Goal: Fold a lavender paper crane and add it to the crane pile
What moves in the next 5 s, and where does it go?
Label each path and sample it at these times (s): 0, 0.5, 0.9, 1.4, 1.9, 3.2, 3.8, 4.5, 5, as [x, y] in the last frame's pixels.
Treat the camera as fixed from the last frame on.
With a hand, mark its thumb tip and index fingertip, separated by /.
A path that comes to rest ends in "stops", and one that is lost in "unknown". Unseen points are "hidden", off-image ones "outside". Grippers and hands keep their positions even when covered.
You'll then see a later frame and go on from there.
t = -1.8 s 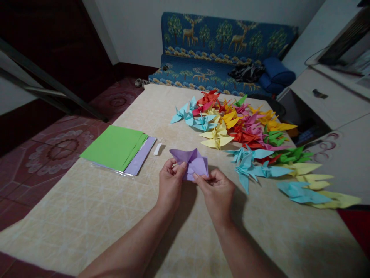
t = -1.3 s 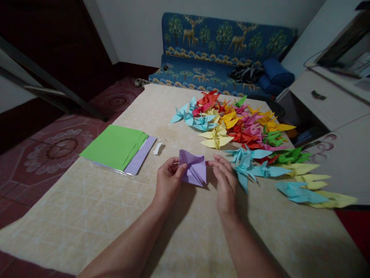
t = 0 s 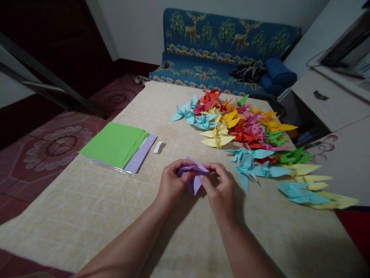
partly folded lavender paper: [194, 175] [194, 177] [194, 177] [197, 177] [201, 182] [192, 181] [193, 181] [195, 186] [197, 189]
left hand: [197, 172]/[196, 167] [196, 170]/[196, 166] [196, 174]/[198, 167] [198, 176]/[199, 172] [202, 179]/[202, 172] [201, 171]/[197, 174] [201, 172]/[199, 175] [203, 179]/[199, 184] [203, 183]/[199, 188]
right hand: [205, 174]/[204, 167] [206, 172]/[203, 170] [205, 172]/[205, 173] [203, 173]/[206, 170] [203, 175]/[206, 170] [201, 172]/[199, 169] [203, 172]/[201, 172] [201, 172]/[200, 177] [203, 171]/[202, 175]

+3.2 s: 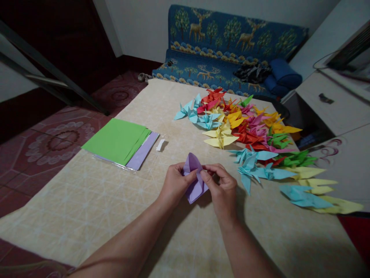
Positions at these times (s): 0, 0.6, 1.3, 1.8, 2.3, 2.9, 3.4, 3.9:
partly folded lavender paper: [195, 180] [196, 181] [198, 185] [199, 188] [199, 189] [200, 190] [199, 191] [200, 195]
left hand: [204, 171]/[200, 174] [204, 171]/[201, 175] [206, 178]/[201, 183] [206, 183]/[201, 187] [205, 179]/[201, 185] [206, 172]/[200, 185] [207, 172]/[200, 187] [211, 177]/[204, 191]
right hand: [203, 171]/[202, 169] [206, 171]/[204, 171] [204, 172]/[203, 177] [206, 171]/[205, 174] [205, 172]/[204, 173] [206, 171]/[204, 174] [205, 170]/[205, 172] [209, 169]/[207, 172]

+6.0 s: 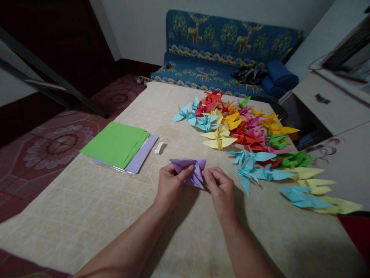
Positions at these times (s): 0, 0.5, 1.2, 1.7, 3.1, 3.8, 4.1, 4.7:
partly folded lavender paper: [192, 171] [192, 172] [193, 173] [193, 176] [199, 184] [198, 186] [199, 189] [196, 177]
left hand: [197, 166]/[193, 164] [196, 166]/[193, 163] [197, 168]/[195, 164] [199, 169]/[194, 168] [202, 172]/[197, 173] [208, 186]/[202, 182] [207, 190]/[203, 188] [204, 176]/[198, 173]
right hand: [205, 170]/[202, 179] [202, 172]/[202, 179] [199, 175]/[203, 177] [198, 178]/[207, 168] [205, 171]/[206, 180] [203, 172]/[204, 176] [214, 167]/[213, 169] [214, 167]/[213, 169]

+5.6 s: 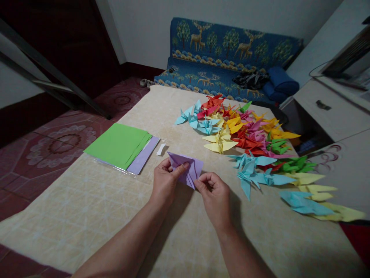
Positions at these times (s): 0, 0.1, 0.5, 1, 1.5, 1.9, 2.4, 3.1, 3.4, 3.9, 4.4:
partly folded lavender paper: [188, 170] [182, 165] [193, 169] [196, 179] [196, 178] [199, 177] [202, 181] [200, 173] [202, 172] [202, 173] [198, 176]
left hand: [190, 164]/[185, 160] [186, 160]/[180, 156] [197, 168]/[190, 159] [201, 171]/[196, 171] [200, 174]/[194, 166] [197, 176]/[199, 173] [198, 174]/[200, 175] [194, 167]/[185, 163] [205, 180]/[195, 166] [200, 173]/[197, 172] [190, 170]/[190, 160]
right hand: [197, 180]/[200, 183] [200, 177]/[204, 179] [197, 176]/[198, 176] [200, 175]/[201, 173] [202, 176]/[204, 181] [208, 176]/[205, 178] [207, 178]/[202, 180] [202, 177]/[203, 169] [204, 174]/[205, 176] [211, 172]/[211, 183] [205, 178]/[206, 175]

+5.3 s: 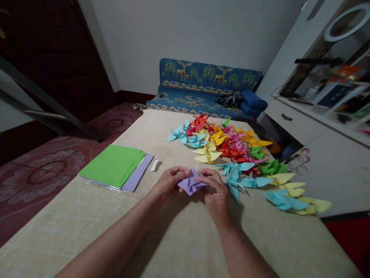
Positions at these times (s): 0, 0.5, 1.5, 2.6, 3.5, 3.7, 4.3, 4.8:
left hand: [192, 171]/[190, 173] [190, 176]/[186, 178] [187, 179]/[183, 171] [177, 190]/[179, 191] [177, 188]/[178, 191] [177, 188]/[178, 191] [175, 189]/[176, 184] [174, 189]/[176, 181]
right hand: [199, 183]/[197, 178] [192, 184]/[193, 177] [205, 179]/[205, 173] [196, 189]/[191, 192] [197, 187]/[195, 189] [197, 186]/[196, 189] [196, 184]/[197, 174] [196, 186]/[196, 182]

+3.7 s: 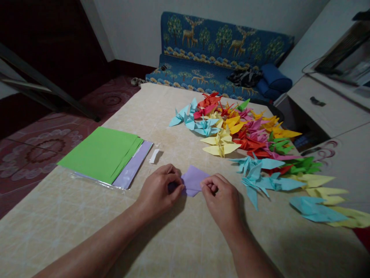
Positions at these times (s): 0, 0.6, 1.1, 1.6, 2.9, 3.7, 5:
partly folded lavender paper: [193, 181] [194, 181] [194, 180] [203, 170] [194, 202] [193, 196] [195, 196]
left hand: [181, 186]/[183, 190] [179, 187]/[181, 181] [178, 186]/[181, 178] [172, 164]/[163, 159] [200, 196]/[193, 195] [186, 183]/[189, 185] [184, 201]/[187, 200]
right hand: [206, 184]/[204, 188] [205, 181]/[206, 170] [204, 182]/[204, 178] [209, 178]/[213, 183] [198, 186]/[203, 177] unknown

